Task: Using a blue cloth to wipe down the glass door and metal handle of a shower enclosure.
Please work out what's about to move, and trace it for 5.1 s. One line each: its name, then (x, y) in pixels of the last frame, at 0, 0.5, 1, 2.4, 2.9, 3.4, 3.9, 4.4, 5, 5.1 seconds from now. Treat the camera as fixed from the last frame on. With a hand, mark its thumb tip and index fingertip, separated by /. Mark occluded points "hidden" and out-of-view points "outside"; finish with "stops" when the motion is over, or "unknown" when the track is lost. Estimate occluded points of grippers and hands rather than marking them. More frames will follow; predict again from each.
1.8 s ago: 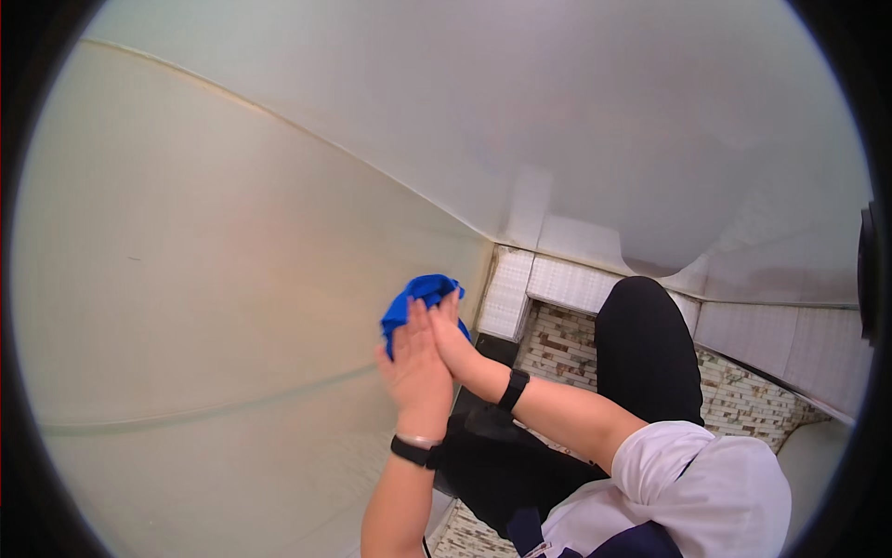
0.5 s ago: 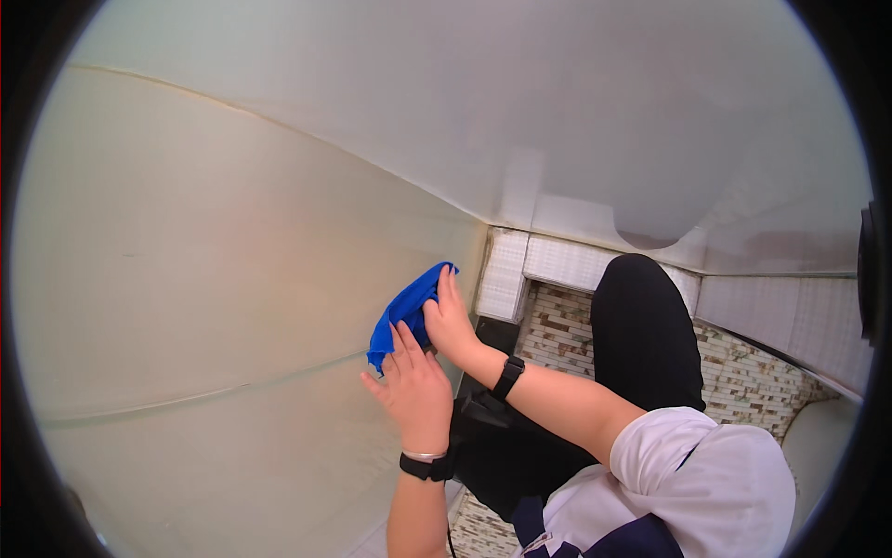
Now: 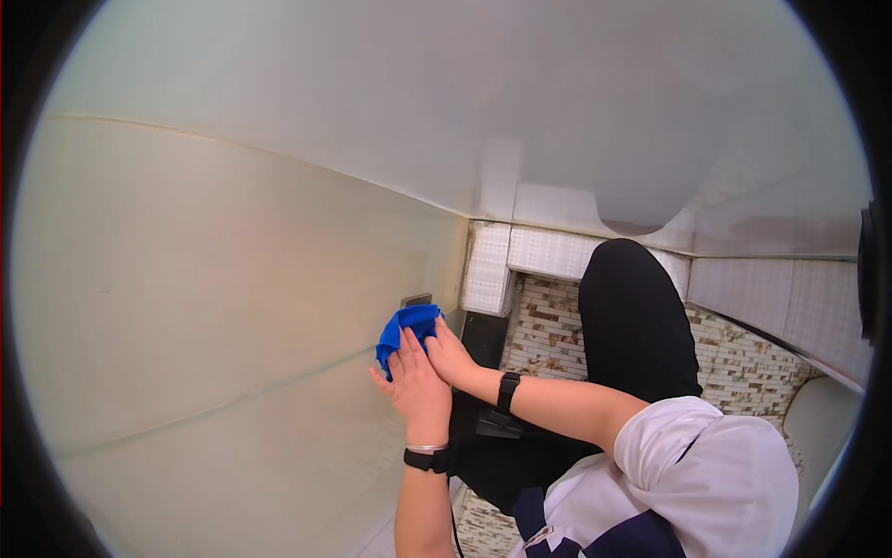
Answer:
blue cloth: (408, 325) (382, 289) (333, 362) (119, 322) hidden (35, 321) (358, 328) (353, 369) (288, 404) (285, 398)
left hand: (431, 357)/(406, 328) (412, 347)/(378, 319) (359, 393)/(311, 388) (239, 425)/(152, 407) unknown
right hand: (432, 331)/(439, 306) (394, 277)/(401, 223) (337, 377)/(308, 317) (147, 309)/(83, 212) unknown

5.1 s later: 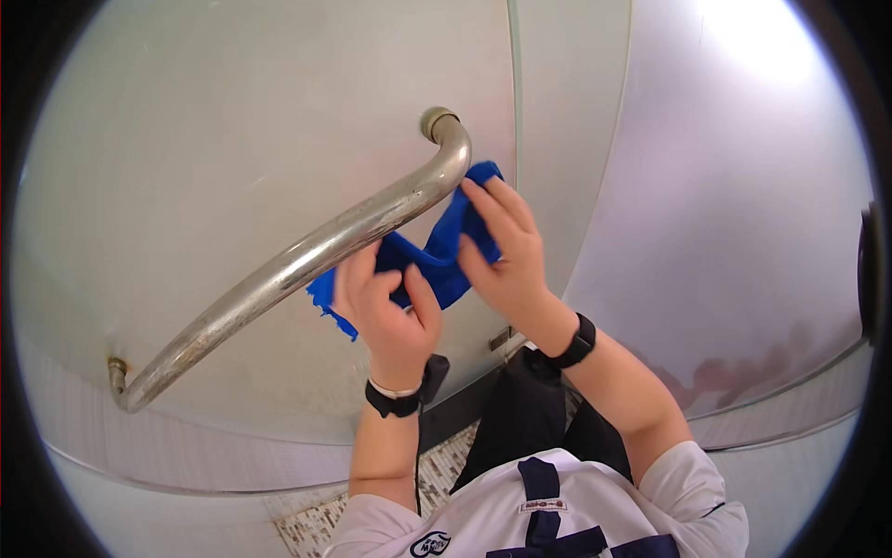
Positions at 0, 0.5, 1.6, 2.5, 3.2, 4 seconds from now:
blue cloth: (429, 262) (436, 257) (456, 301) (433, 312) (330, 292) (238, 330)
left hand: (410, 267)/(393, 252) (424, 277)/(399, 249) (442, 327)/(429, 302) (439, 326)/(391, 305) (324, 277)/(239, 267) (248, 324)/(185, 312)
right hand: (464, 238)/(483, 183) (452, 263)/(447, 219) (455, 312)/(452, 278) (449, 322)/(452, 288) (367, 296)/(356, 240) (256, 321)/(218, 285)

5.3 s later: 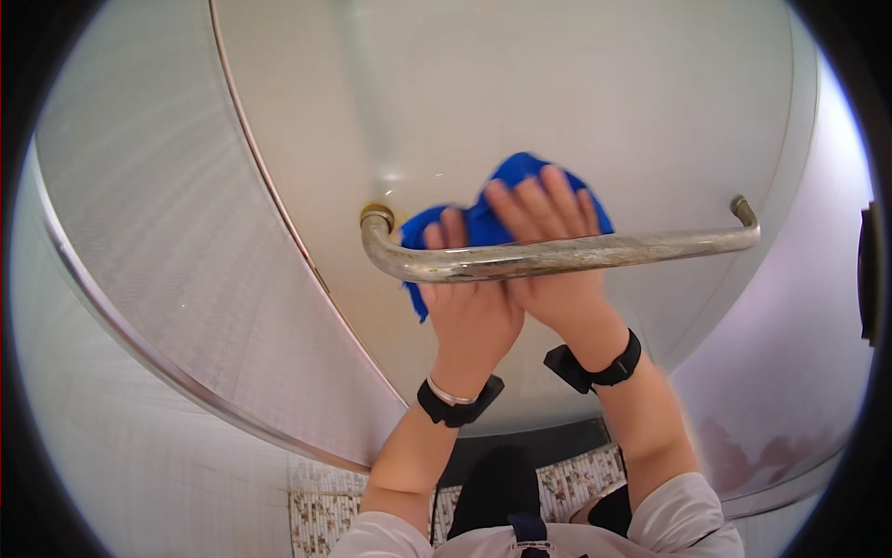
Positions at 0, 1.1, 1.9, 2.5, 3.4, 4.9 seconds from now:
blue cloth: (488, 223) (641, 302) (667, 255) (583, 253) (495, 256) (610, 212)
frosted glass door with metal handle: (530, 181) (530, 181) (530, 181) (530, 181) (530, 181) (548, 170)
left hand: (515, 271)/(487, 220) (616, 315)/(621, 279) (592, 320)/(588, 301) (518, 274)/(501, 237) (429, 231)/(444, 200) (596, 182)/(581, 208)
right hand: (505, 243)/(496, 192) (652, 296)/(682, 268) (652, 255)/(660, 224) (565, 268)/(583, 248) (533, 247)/(545, 239) (619, 232)/(629, 214)

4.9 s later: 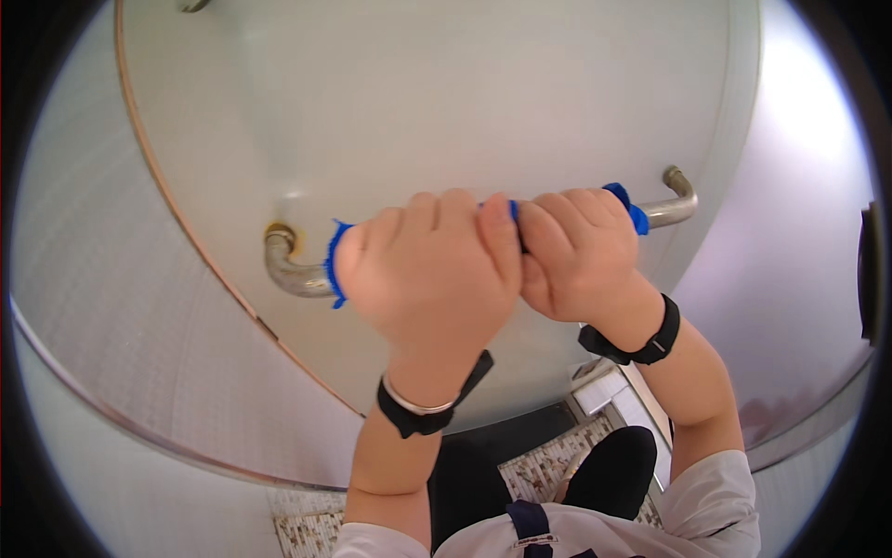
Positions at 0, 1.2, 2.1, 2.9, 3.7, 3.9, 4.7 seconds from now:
blue cloth: (502, 226) (555, 261) (423, 353) (435, 375) (477, 358) (494, 317) (500, 313)
frosted glass door with metal handle: (460, 174) (475, 213) (463, 247) (452, 224) (459, 263) (468, 261) (485, 253)
left hand: (476, 200)/(468, 227) (573, 301)/(567, 266) (436, 367)/(394, 353) (445, 386)/(414, 379) (481, 368)/(451, 353) (492, 336)/(462, 315) (494, 337)/(469, 321)
right hand: (519, 243)/(526, 224) (563, 287)/(588, 251) (443, 363)/(431, 344) (457, 392)/(445, 378) (503, 371)/(495, 354) (515, 326)/(527, 290) (497, 336)/(500, 297)

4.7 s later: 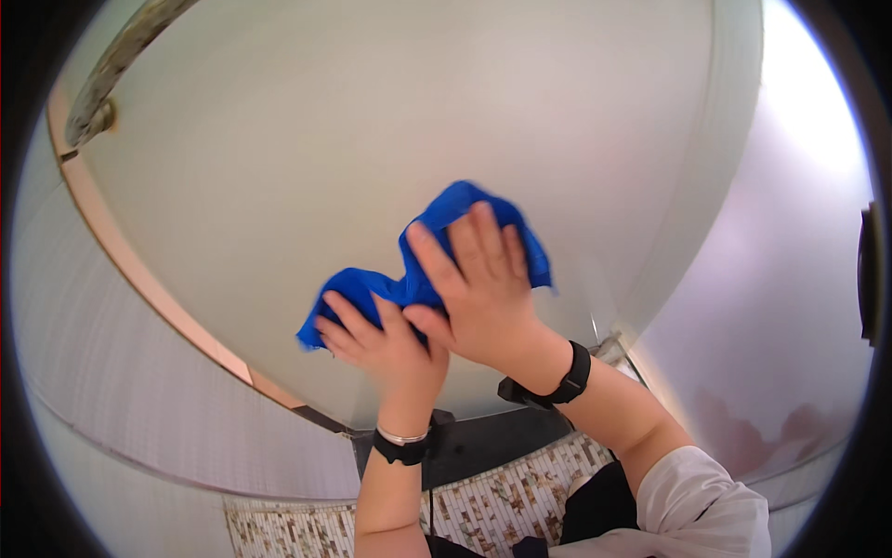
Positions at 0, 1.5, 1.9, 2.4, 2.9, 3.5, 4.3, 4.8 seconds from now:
blue cloth: (421, 272) (553, 305) (567, 58) (585, 296) (546, 357) (396, 375) (425, 379) (369, 344)
frosted glass door with metal handle: (404, 181) (436, 174) (436, 174) (436, 174) (436, 174) (379, 274) (389, 275) (373, 279)
left hand: (423, 311)/(371, 283) (527, 346)/(511, 310) (544, 138)/(473, 54) (561, 315)/(563, 280) (532, 375)/(524, 349) (407, 367)/(349, 380) (455, 374)/(418, 359) (363, 345)/(305, 328)
right hand: (411, 308)/(409, 242) (538, 312)/(568, 267) (556, 86)/outside (577, 295)/(620, 256) (536, 360)/(563, 329) (426, 393)/(398, 382) (434, 410)/(422, 372) (416, 386)/(410, 341)

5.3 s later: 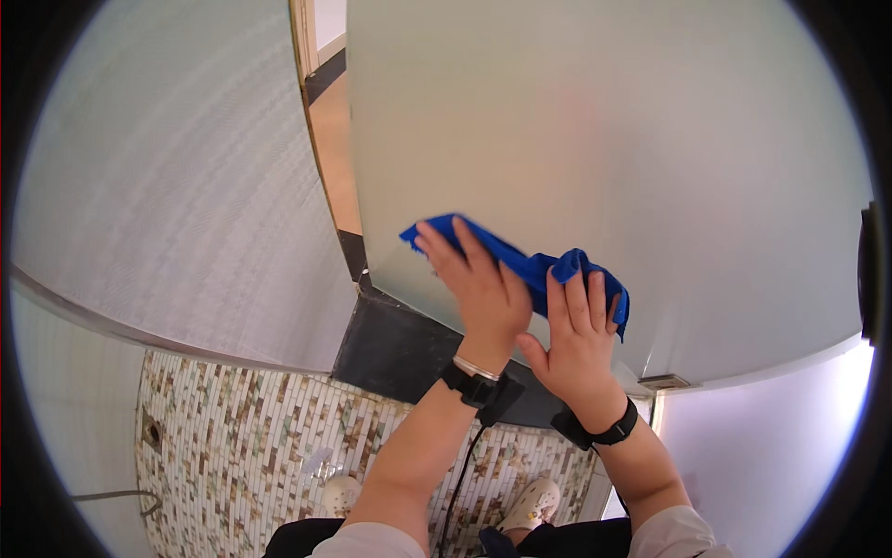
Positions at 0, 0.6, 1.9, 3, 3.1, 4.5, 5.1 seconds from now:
blue cloth: (521, 265) (461, 257) (519, 262) (542, 298) (532, 297) (612, 338) (617, 351)
frosted glass door with metal handle: (585, 167) (552, 178) (577, 194) (585, 211) (582, 210) (627, 239) (689, 262)
left hand: (502, 255)/(451, 217) (467, 236)/(393, 210) (522, 249)/(444, 213) (517, 273)/(456, 247) (502, 268)/(440, 247) (610, 339)/(578, 296) (590, 367)/(619, 342)
right hand: (518, 335)/(545, 281) (469, 324)/(480, 276) (538, 320)/(540, 290) (558, 343)/(569, 314) (548, 342)/(556, 311) (613, 354)/(624, 334) (597, 371)/(628, 348)

